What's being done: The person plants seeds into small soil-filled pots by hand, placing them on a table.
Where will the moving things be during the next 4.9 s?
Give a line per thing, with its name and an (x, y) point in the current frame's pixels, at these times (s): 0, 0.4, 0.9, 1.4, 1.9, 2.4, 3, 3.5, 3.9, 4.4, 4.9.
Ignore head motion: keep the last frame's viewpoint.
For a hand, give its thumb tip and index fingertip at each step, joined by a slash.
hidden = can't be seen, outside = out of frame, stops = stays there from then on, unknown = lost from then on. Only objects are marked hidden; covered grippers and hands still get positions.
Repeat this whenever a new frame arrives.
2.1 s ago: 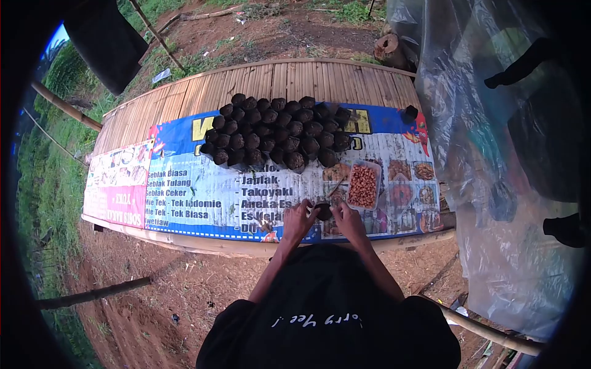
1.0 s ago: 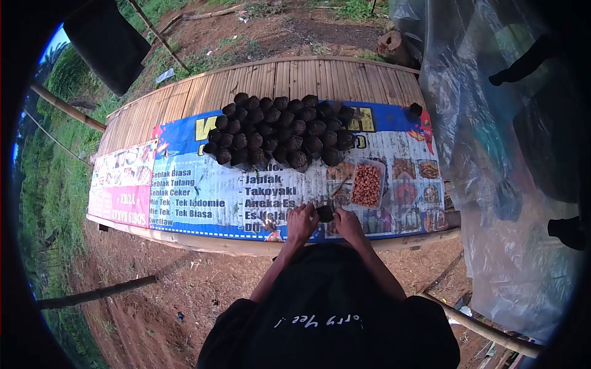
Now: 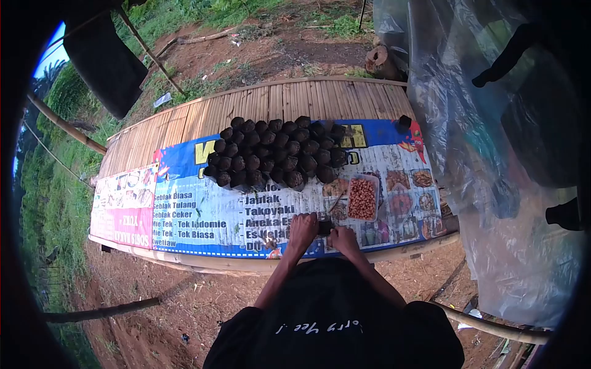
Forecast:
right hand: (331, 227)/(335, 234) (334, 226)/(337, 229) (334, 228)/(338, 230) (326, 236)/(334, 239) (333, 234)/(338, 237) (336, 229)/(339, 223) (337, 224)/(340, 224) (336, 223)/(340, 224) (335, 222)/(339, 223) (336, 225)/(342, 228) (334, 228)/(339, 229)

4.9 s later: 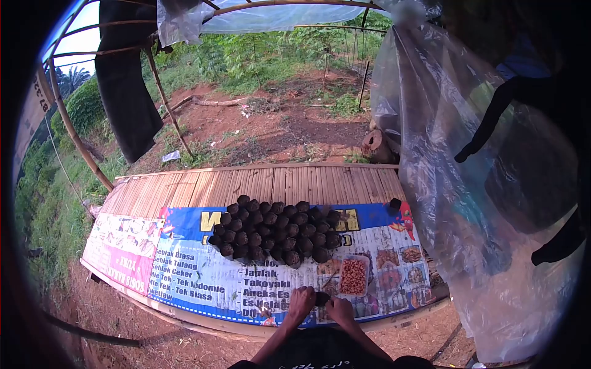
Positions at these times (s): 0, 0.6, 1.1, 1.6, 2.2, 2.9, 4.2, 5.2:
right hand: (326, 302)/(331, 303) (327, 299)/(331, 298) (326, 299)/(331, 300) (326, 301)/(331, 301) (326, 306)/(331, 309) (328, 295)/(332, 297) (338, 299)/(338, 296) (327, 302)/(333, 303)

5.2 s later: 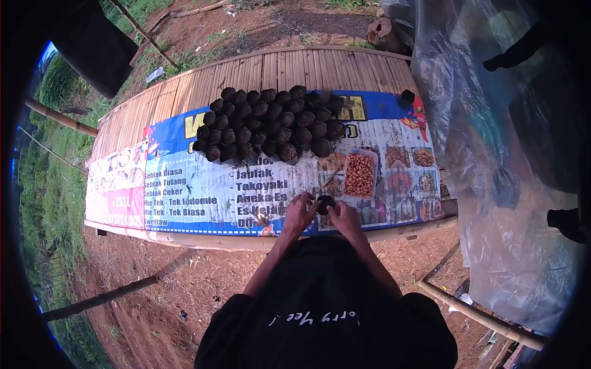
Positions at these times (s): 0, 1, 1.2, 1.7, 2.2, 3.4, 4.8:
left hand: (318, 201)/(311, 198) (313, 213)/(314, 202) (314, 212)/(314, 200) (307, 216)/(308, 192) (310, 220)/(307, 196) (308, 203)/(307, 203) (302, 203)/(300, 202)
right hand: (330, 206)/(336, 207) (327, 215)/(330, 196) (327, 213)/(330, 195) (338, 210)/(338, 191) (329, 214)/(328, 195) (328, 204)/(332, 206) (330, 213)/(326, 205)

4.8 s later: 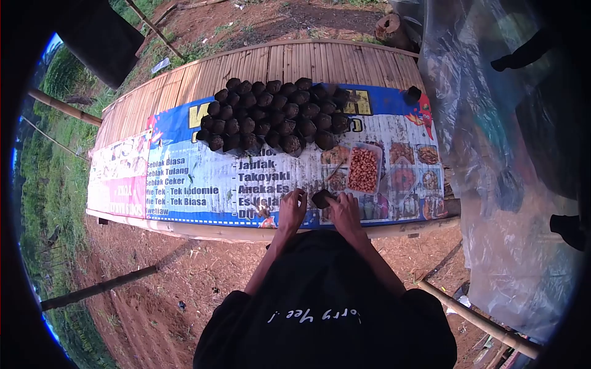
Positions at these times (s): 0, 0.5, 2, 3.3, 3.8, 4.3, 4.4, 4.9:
left hand: (304, 195)/(302, 194) (305, 196)/(303, 195) (313, 197)/(310, 197) (316, 199)/(312, 199) stops

